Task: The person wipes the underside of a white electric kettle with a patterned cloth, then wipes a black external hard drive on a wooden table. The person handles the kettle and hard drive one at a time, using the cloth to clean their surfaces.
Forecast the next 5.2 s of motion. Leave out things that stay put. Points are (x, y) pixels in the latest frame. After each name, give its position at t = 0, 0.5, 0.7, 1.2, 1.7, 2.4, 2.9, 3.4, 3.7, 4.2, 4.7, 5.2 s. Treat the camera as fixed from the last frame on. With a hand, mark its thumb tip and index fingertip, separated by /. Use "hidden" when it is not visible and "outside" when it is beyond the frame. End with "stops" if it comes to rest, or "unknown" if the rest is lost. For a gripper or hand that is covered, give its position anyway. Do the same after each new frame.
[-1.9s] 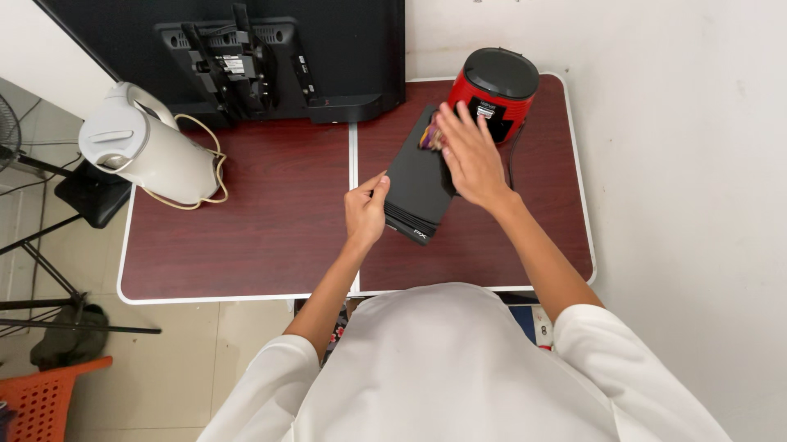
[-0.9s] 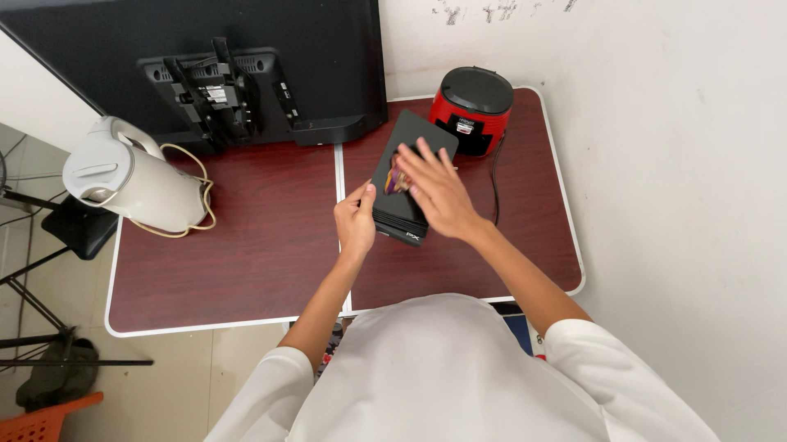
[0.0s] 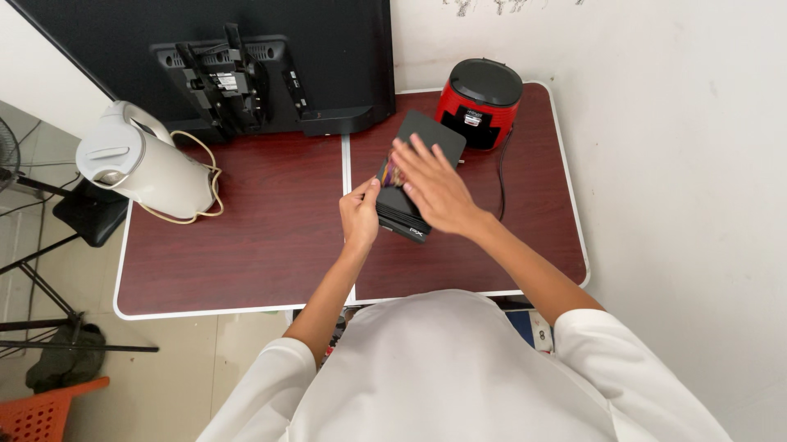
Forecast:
black external hard drive: (417, 176) (414, 184) (414, 185) (416, 178) (421, 180) (416, 183) (411, 169) (411, 153) (403, 149) (405, 142) (423, 135) (415, 169)
patterned cloth: (395, 171) (401, 158) (397, 170) (395, 169) (415, 140) (422, 142) (399, 174) (428, 148) (415, 156) (417, 155) (439, 147) (430, 149)
left hand: (375, 179)/(377, 172) (374, 185)/(376, 179) (374, 185)/(376, 181) (375, 179)/(378, 172) (379, 180)/(383, 174) (376, 184)/(379, 179) (369, 177)/(373, 170) (370, 170)/(372, 161) (364, 166)/(365, 157) (371, 173)/(372, 162) (398, 168)/(386, 149) (416, 165)/(430, 139)
right hand: (411, 176)/(401, 143) (415, 172)/(403, 142) (413, 175)/(403, 144) (413, 176)/(400, 147) (423, 160)/(414, 128) (430, 159)/(422, 130) (419, 178)/(406, 149) (439, 165)/(427, 142) (431, 164)/(427, 150) (435, 151)/(440, 134) (444, 151)/(438, 147) (448, 163)/(437, 157)

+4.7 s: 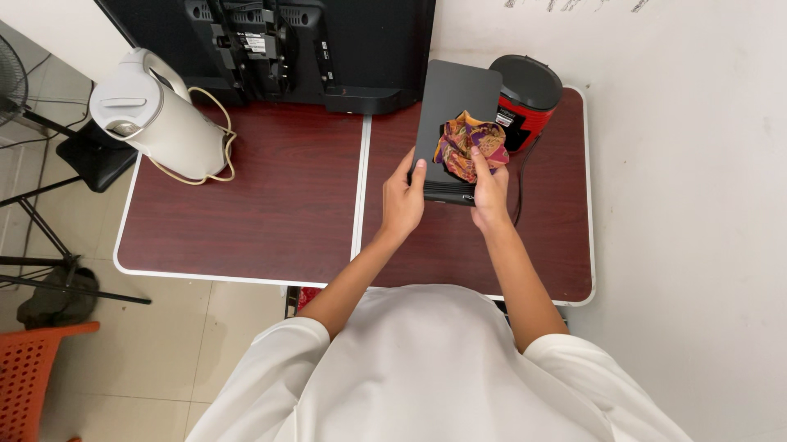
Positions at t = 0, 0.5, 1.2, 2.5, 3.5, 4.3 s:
black external hard drive: (456, 130) (440, 164) (427, 210) (418, 158) (370, 150) (361, 184)
patterned cloth: (470, 145) (461, 146) hidden (424, 146) (346, 153) (335, 150)
left hand: (426, 162)/(415, 138) (444, 161)/(464, 136) (445, 167)/(425, 166) (421, 172)/(422, 140) (343, 174)/(345, 148) (334, 177)/(342, 145)
right hand: (474, 151)/(468, 145) (477, 164)/(465, 155) (442, 217)/(438, 197) (467, 160)/(465, 154) (419, 173)/(406, 169) (399, 194)/(405, 188)

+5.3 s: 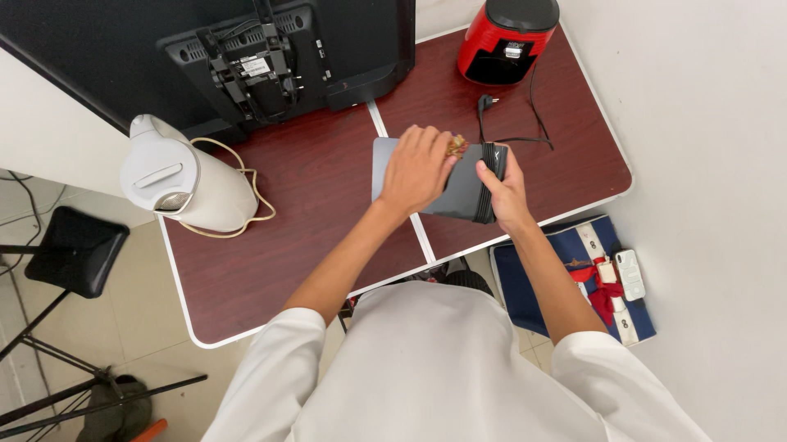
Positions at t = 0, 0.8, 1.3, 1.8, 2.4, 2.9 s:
black external hard drive: (439, 179) (445, 155) (440, 155) (451, 149) (442, 137) (447, 134)
patterned cloth: (455, 146) (464, 151) (451, 144) (432, 128) (451, 160) (426, 132)
left hand: (453, 158)/(447, 135) (465, 179)/(463, 142) (451, 166)/(454, 135) (439, 154)/(441, 123) (446, 168)/(445, 145) (437, 150)/(434, 131)
right hand: (482, 162)/(484, 151) (497, 147)/(493, 142) (496, 146)/(491, 142) (499, 141)/(495, 134) stops

